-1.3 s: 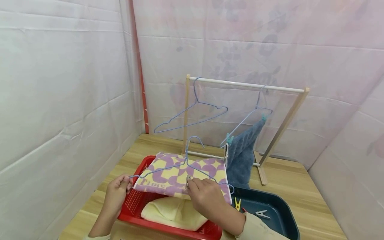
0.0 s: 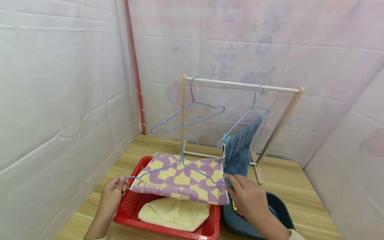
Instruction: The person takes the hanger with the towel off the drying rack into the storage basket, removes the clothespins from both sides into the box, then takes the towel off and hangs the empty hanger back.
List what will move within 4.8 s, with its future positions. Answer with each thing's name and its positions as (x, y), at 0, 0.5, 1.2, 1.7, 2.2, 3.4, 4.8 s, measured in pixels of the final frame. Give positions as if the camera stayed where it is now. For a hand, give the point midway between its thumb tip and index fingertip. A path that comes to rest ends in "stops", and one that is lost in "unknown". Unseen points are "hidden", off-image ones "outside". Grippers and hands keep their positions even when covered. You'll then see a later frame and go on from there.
gray clothespin: (227, 181) (245, 190) (245, 197) (244, 201) stops
right hand: (233, 184) (254, 193) (267, 213) (264, 211) (240, 194) (203, 194) (184, 207)

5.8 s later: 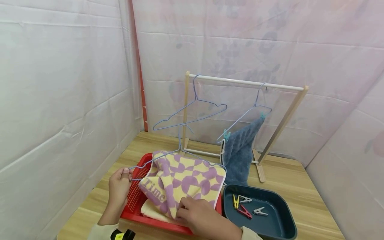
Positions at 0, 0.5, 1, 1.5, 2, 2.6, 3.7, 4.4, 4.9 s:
purple and yellow patterned towel: (182, 183) (180, 186) (181, 186) (181, 186) (182, 183) (181, 186) (176, 189) stops
right hand: (181, 227) (192, 182) (193, 181) (195, 183) (182, 203) (177, 226) (192, 178) (187, 197) (185, 215)

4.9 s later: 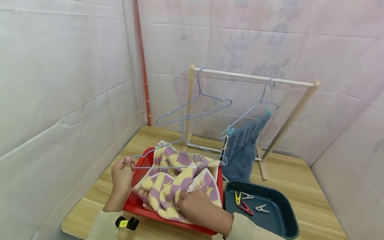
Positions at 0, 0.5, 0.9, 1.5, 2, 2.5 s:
blue wire hanger: (182, 151) (175, 143) (177, 139) (184, 134) (187, 130) (192, 127)
left hand: (135, 161) (128, 156) (130, 151) (137, 145) (142, 138) (147, 134)
right hand: (187, 211) (186, 211) (185, 211) (211, 167) (263, 121) (287, 101)

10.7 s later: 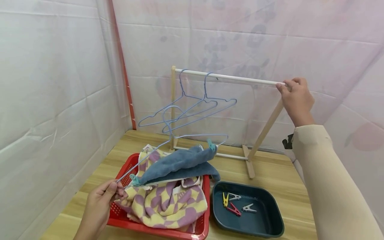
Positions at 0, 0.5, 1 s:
light blue wire hanger: (173, 148) (169, 155) (169, 156)
teal clothespin: (211, 145) (208, 155) (208, 157)
teal clothespin: (135, 180) (133, 189) (132, 190)
right hand: (290, 82) (292, 80) (259, 102)

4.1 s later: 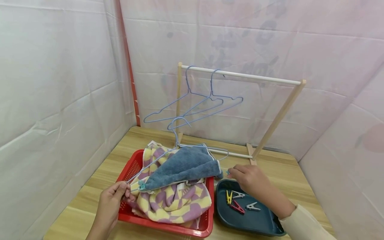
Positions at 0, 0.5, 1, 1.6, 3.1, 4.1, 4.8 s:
light blue wire hanger: (178, 155) (178, 155) (177, 154) (178, 154) (179, 157) (182, 159) (184, 161)
teal clothespin: (229, 173) (238, 179) (246, 193) (237, 199) stops
right hand: (235, 178) (244, 184) (253, 201) (247, 195) (175, 188) (141, 189) (148, 196)

